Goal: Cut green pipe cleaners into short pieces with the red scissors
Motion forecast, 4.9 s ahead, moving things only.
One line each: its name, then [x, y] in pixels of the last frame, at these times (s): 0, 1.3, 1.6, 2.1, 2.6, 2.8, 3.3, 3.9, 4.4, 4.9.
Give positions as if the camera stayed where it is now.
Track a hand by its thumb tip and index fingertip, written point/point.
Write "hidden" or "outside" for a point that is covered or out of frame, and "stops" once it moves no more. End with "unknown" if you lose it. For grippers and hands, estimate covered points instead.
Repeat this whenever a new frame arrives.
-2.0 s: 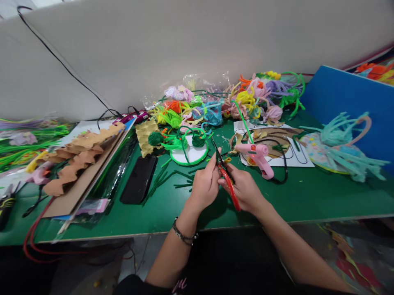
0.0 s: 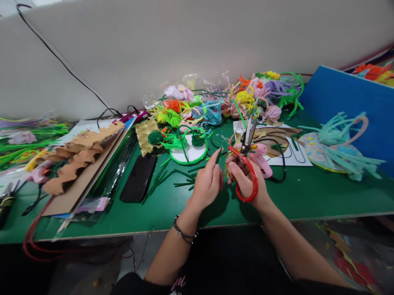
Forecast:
red-handled scissors: [244, 157] [246, 168] [231, 175] [225, 176] [226, 174] [226, 174] [226, 169] [224, 166] [244, 158] [243, 166]
dark green pipe cleaner piece: [219, 156] [220, 164] [217, 161] [219, 160] [222, 157] [223, 157] [221, 154] [218, 154] [227, 167] [224, 178]
left hand: [218, 166]/[221, 150] [220, 174]/[225, 176] [218, 172]/[216, 152] [221, 175]/[218, 151] [223, 173]/[220, 153] [223, 173]/[220, 153] [222, 169]/[220, 149] [218, 165]/[217, 148] [226, 176]/[213, 152] [222, 175]/[228, 162]
right hand: [229, 161]/[228, 164] [231, 174]/[229, 168] [221, 190]/[218, 171] [217, 191]/[210, 176] [218, 187]/[214, 183] [218, 185]/[217, 186] [220, 178]/[220, 181] [218, 174]/[219, 180] [230, 165]/[227, 166] [226, 175]/[228, 183]

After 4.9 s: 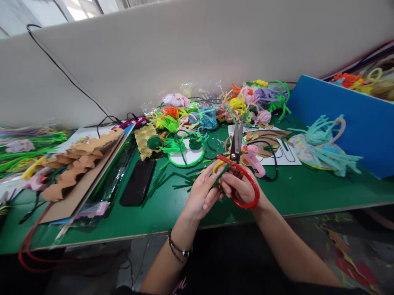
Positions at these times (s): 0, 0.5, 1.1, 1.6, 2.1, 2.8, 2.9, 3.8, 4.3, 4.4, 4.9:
red-handled scissors: [235, 164] [230, 160] [224, 169] [218, 174] [216, 180] [222, 174] [224, 173] [221, 180] [221, 183] stops
dark green pipe cleaner piece: [220, 176] [216, 166] [210, 158] [210, 162] [211, 168] [218, 163] [221, 162] [217, 167] stops
left hand: [218, 173]/[223, 162] [217, 170]/[216, 183] [214, 163]/[211, 150] [210, 170]/[214, 160] [212, 175]/[216, 162] [220, 172]/[222, 157] [222, 173]/[225, 158] [218, 178]/[219, 161] [218, 181]/[221, 163] stops
right hand: [220, 173]/[223, 180] [211, 164]/[219, 168] [212, 177]/[217, 169] [206, 186]/[211, 178] [205, 190]/[209, 183] [217, 184]/[216, 183] [219, 183]/[215, 182] [214, 192]/[214, 185] [212, 189]/[211, 182] [212, 190]/[211, 182] [213, 190]/[214, 187]

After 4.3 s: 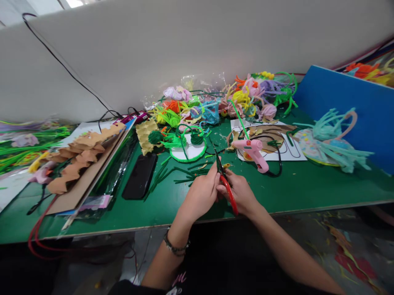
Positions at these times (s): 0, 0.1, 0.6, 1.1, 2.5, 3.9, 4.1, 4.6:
red-handled scissors: [223, 178] [223, 178] [224, 178] [224, 179] [241, 168] [240, 171] [239, 171] [233, 170]
dark green pipe cleaner piece: [219, 164] [218, 164] [219, 165] [219, 166] [198, 161] hidden hidden hidden
dark green pipe cleaner piece: hidden hidden hidden hidden hidden [192, 170] [195, 169] [214, 155]
left hand: [220, 176]/[223, 158] [219, 175]/[222, 158] [220, 178]/[224, 159] [220, 179]/[224, 160] [197, 170]/[200, 158] [184, 176]/[185, 177] [190, 170]/[189, 171] [214, 163]/[215, 157]
right hand: [214, 184]/[213, 177] [214, 184]/[213, 177] [215, 185]/[216, 182] [217, 185]/[218, 188] [234, 171]/[234, 180] [232, 174]/[231, 181] [230, 175]/[231, 182] [225, 175]/[223, 178]

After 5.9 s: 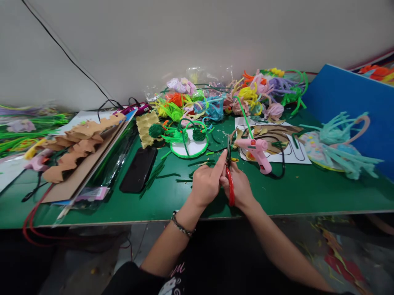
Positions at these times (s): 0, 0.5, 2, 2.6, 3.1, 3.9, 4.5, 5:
right hand: [220, 178]/[216, 167] [224, 173]/[217, 169] [224, 180]/[217, 174] [227, 184]/[214, 172] [225, 181]/[220, 181] [226, 179]/[223, 185] [230, 184]/[219, 178] [229, 182]/[227, 186]

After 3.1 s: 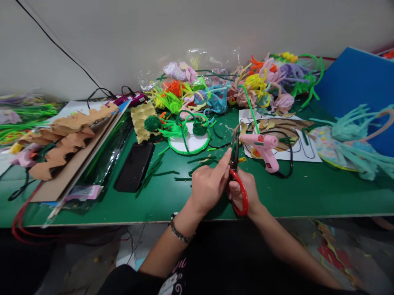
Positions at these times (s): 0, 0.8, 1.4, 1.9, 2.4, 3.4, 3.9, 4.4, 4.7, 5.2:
left hand: [227, 169]/[229, 152] [227, 169]/[229, 152] [228, 170]/[231, 153] [227, 169]/[229, 153] [225, 168]/[227, 151] [232, 176]/[233, 155] [232, 177]/[234, 154] [229, 171]/[231, 155] [226, 170]/[228, 154] [224, 169]/[226, 153]
right hand: [231, 185]/[223, 181] [232, 183]/[226, 186] [237, 189]/[222, 179] [235, 187]/[231, 187] [231, 189]/[220, 173] [230, 187]/[223, 182] [230, 185]/[225, 180] [230, 186]/[225, 183] [236, 193]/[224, 180] [232, 183]/[228, 186]

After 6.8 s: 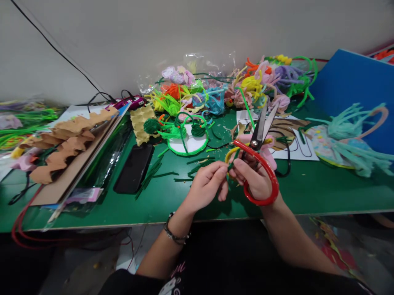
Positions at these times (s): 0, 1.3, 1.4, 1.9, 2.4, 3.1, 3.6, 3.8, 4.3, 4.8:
red-handled scissors: [254, 152] [227, 170] [227, 169] [225, 170] [227, 171] [228, 171] [231, 170] stops
dark green pipe cleaner piece: [231, 164] [223, 156] [224, 156] [222, 156] [224, 156] [226, 156] [230, 157] stops
left hand: [227, 168]/[237, 176] [221, 166]/[221, 153] [222, 167]/[222, 153] [220, 165]/[218, 153] [221, 166]/[221, 153] [221, 167]/[223, 155] stops
right hand: [233, 158]/[233, 165] [216, 173]/[218, 171] [217, 174]/[217, 171] [216, 182]/[218, 174] [219, 180]/[221, 181] [230, 185]/[226, 188] [232, 182]/[227, 188] [236, 181]/[226, 185] [232, 178]/[235, 188] [242, 186]/[225, 185]

